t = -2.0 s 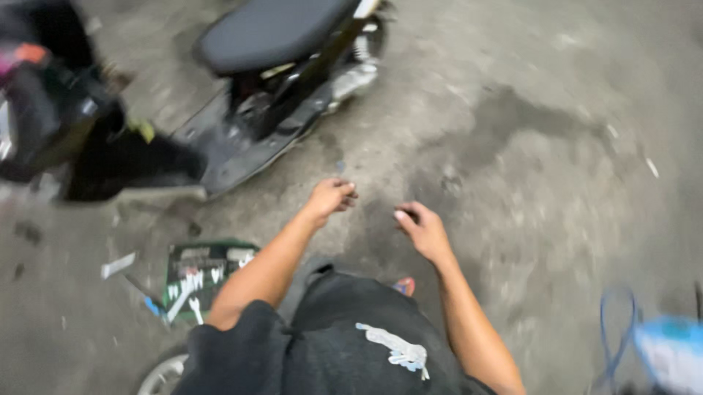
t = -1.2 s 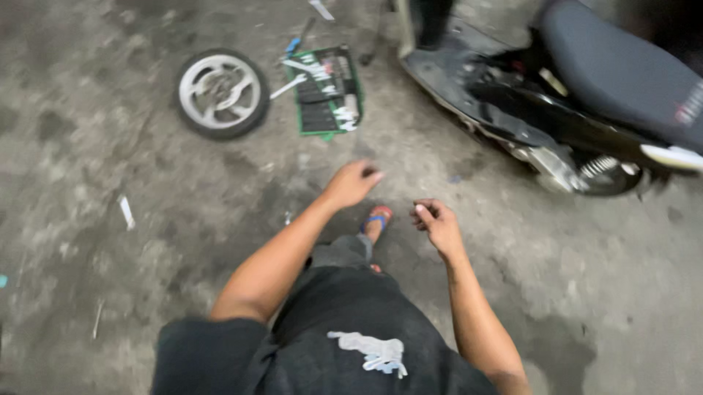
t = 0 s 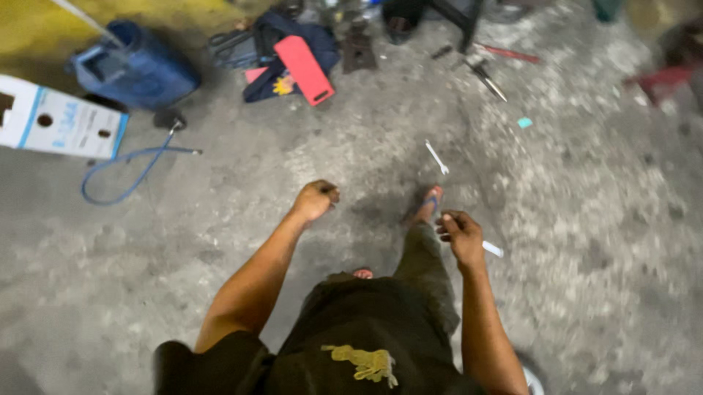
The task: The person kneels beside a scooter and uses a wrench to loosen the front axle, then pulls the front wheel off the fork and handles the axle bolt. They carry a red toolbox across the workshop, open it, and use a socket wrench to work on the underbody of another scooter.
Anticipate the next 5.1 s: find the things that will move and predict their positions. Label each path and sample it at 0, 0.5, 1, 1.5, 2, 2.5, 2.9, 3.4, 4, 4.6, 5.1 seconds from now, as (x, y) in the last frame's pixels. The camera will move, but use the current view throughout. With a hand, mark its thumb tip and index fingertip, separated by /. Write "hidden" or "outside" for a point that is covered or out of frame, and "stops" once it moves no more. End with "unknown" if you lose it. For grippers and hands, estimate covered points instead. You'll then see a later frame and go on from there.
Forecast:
red metal toolbox: (256, 76) (256, 76) (256, 76) (264, 82) (239, 58) (174, 73) (287, 219) (424, 394) outside outside outside
left hand: (340, 189)/(340, 189) (305, 108)/(305, 113) (251, 78)/(256, 86) (233, 87)/(238, 87) (250, 97)/(250, 103) (169, 75)/(159, 100) (273, 250)/(275, 248) outside outside outside outside
right hand: (445, 214)/(441, 211) (370, 69)/(371, 73) (260, 64)/(268, 68) (245, 90)/(236, 73) (220, 57)/(208, 44) (135, 54)/(109, 46) (254, 223)/(250, 228) outside outside outside outside

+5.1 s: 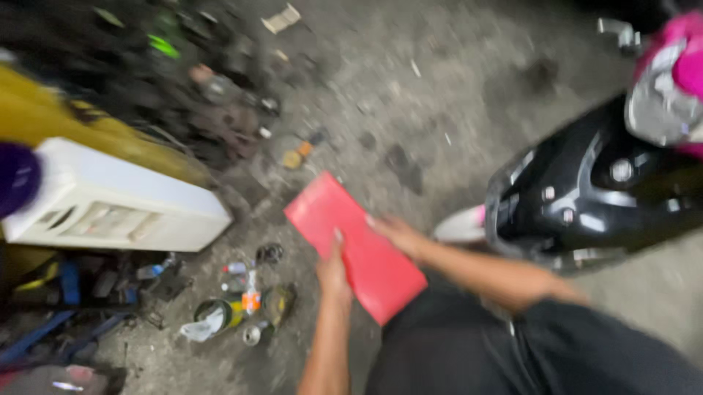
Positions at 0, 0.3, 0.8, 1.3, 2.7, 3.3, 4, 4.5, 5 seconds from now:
red metal toolbox: (356, 247) (330, 168) (373, 109) (430, 55) (491, 144) (485, 163) (482, 161) (486, 159) (481, 166)
ratchet wrench: hidden hidden hidden hidden hidden hidden (476, 157) (463, 163) (443, 165)
left hand: (337, 228)/(343, 227) (317, 150)/(329, 154) (377, 93)/(383, 101) (437, 43)/(443, 49) (503, 138)/(504, 143) (503, 159)/(504, 162) (509, 161)/(503, 168) (498, 159)/(499, 165) (474, 171)/(474, 175)
right hand: (369, 216)/(365, 223) (349, 152)/(352, 160) (394, 117)/(386, 118) (452, 61)/(450, 62) (497, 146)/(499, 148) (489, 165)/(487, 163) (474, 170)/(472, 173) (472, 154)/(472, 162) (457, 161)/(455, 168)

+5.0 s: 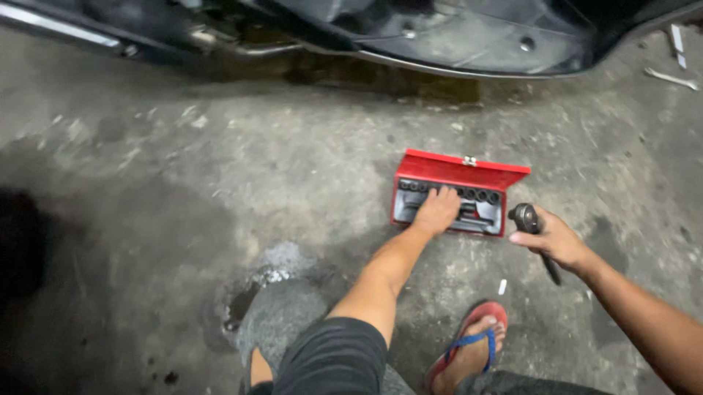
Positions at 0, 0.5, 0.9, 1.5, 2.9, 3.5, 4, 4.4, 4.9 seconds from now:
ratchet wrench: (538, 241) (539, 202) (512, 196) (550, 222) (533, 184) (523, 147) (346, 133) (306, 143) (243, 124)
black socket extension bar: (448, 206) (479, 172) (466, 174) (496, 192) (497, 170) (461, 114) (286, 119) (264, 130) (167, 109)
small black socket: (413, 185) hidden hidden hidden hidden (430, 117) (269, 95) (224, 71) (161, 37)
left hand: (456, 205)/(456, 199) (485, 178)/(482, 165) (462, 174)/(466, 167) (429, 199)/(427, 185) (410, 205)/(408, 192) (419, 95)/(432, 93) (244, 72)/(259, 76) (227, 85)/(242, 96) (137, 43)/(167, 55)
right hand: (512, 232)/(513, 223) (547, 147)/(511, 158) (515, 164)/(477, 161) (519, 177)/(507, 194) (499, 151)/(509, 178) (493, 113)/(481, 117) (300, 157)/(296, 116) (267, 139)/(267, 117) (210, 159)/(169, 97)

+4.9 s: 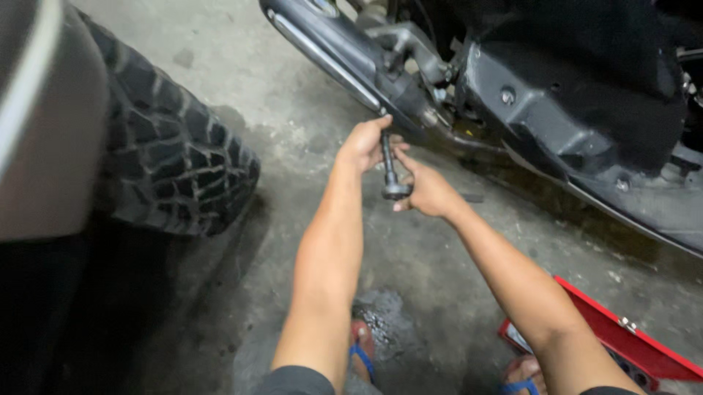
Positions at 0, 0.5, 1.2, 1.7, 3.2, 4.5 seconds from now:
ratchet wrench: (431, 194) (388, 142) (365, 150) (364, 147) (355, 143) (388, 147)
black socket extension bar: (388, 162) (380, 106) (378, 84) (377, 76) (372, 78) (377, 87)
small black socket: (413, 115) (383, 78) (395, 62) (396, 56) (389, 58) (390, 61)
left hand: (394, 113)/(403, 124) (390, 120)/(372, 106) (367, 105)/(363, 96) (361, 92)/(353, 95) (366, 99)/(347, 102) (377, 105)/(372, 107)
right hand: (395, 210)/(391, 154) (379, 147)/(379, 127) (357, 188)/(367, 157) (350, 165)/(362, 179) (364, 150)/(370, 172) (414, 164)/(422, 162)

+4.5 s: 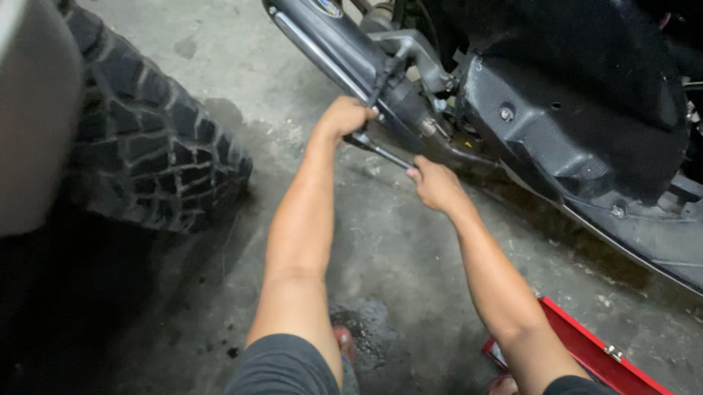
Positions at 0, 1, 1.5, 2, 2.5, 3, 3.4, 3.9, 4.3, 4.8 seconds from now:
ratchet wrench: (386, 154) (364, 151) (356, 143) (391, 151) (357, 139) (349, 124) (377, 159) (364, 153) (355, 148) (352, 156)
left hand: (376, 110)/(371, 111) (363, 102)/(360, 98) (370, 110)/(355, 92) (352, 102)/(362, 110) (361, 95)/(345, 93) (369, 109)/(358, 99) (369, 113)/(362, 110) (363, 105)/(356, 106) (363, 111)/(354, 112) (360, 116)/(351, 112)
right hand: (410, 173)/(419, 172) (375, 170)/(383, 173) (349, 158)/(350, 151) (410, 166)/(415, 157) (527, 312)/(533, 303) (527, 305)/(533, 298) (515, 303)/(520, 295) (505, 299)/(507, 296) stops

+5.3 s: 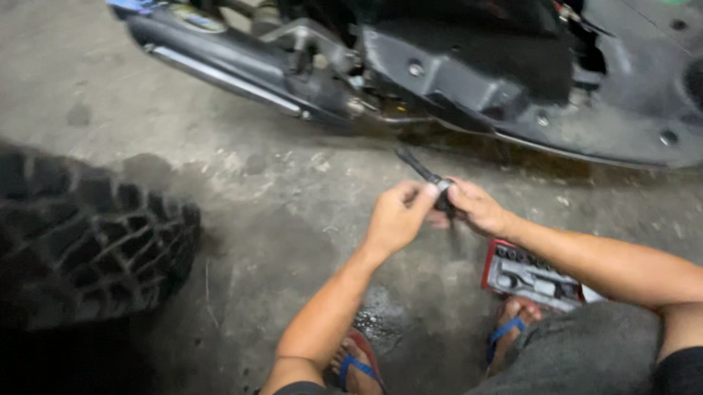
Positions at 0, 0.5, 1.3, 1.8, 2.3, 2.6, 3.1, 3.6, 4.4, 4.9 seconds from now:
ratchet wrench: (450, 211) (556, 248) (627, 321) (631, 314) (612, 290) (609, 294) (556, 242) (522, 231) (478, 208) hidden
black socket extension bar: (424, 172) (503, 230) (590, 290) (589, 282) (568, 263) (548, 266) (473, 241) (452, 215) hidden hidden
small black socket: (404, 154) (475, 224) (519, 274) hidden hidden hidden hidden hidden hidden hidden
small black socket: hidden hidden hidden hidden (509, 270) (505, 257) (454, 223) (445, 186) hidden hidden
left hand: (429, 185)/(420, 176) (476, 235)/(483, 218) (515, 280)/(528, 271) (510, 278)/(513, 274) (510, 266)/(517, 263) (503, 236)/(511, 251) (444, 192)/(456, 205) (432, 174)/(443, 188) (430, 167)/(431, 160) (412, 171)/(414, 166)
right hand: (450, 190)/(435, 197) (539, 226)/(507, 213) (607, 299)/(590, 292) (614, 292)/(594, 286) (593, 274)/(575, 265) (584, 289)/(564, 268) (497, 294)/(477, 251) (482, 253)/(470, 218) (464, 207)/(460, 196) (465, 200)/(460, 191)

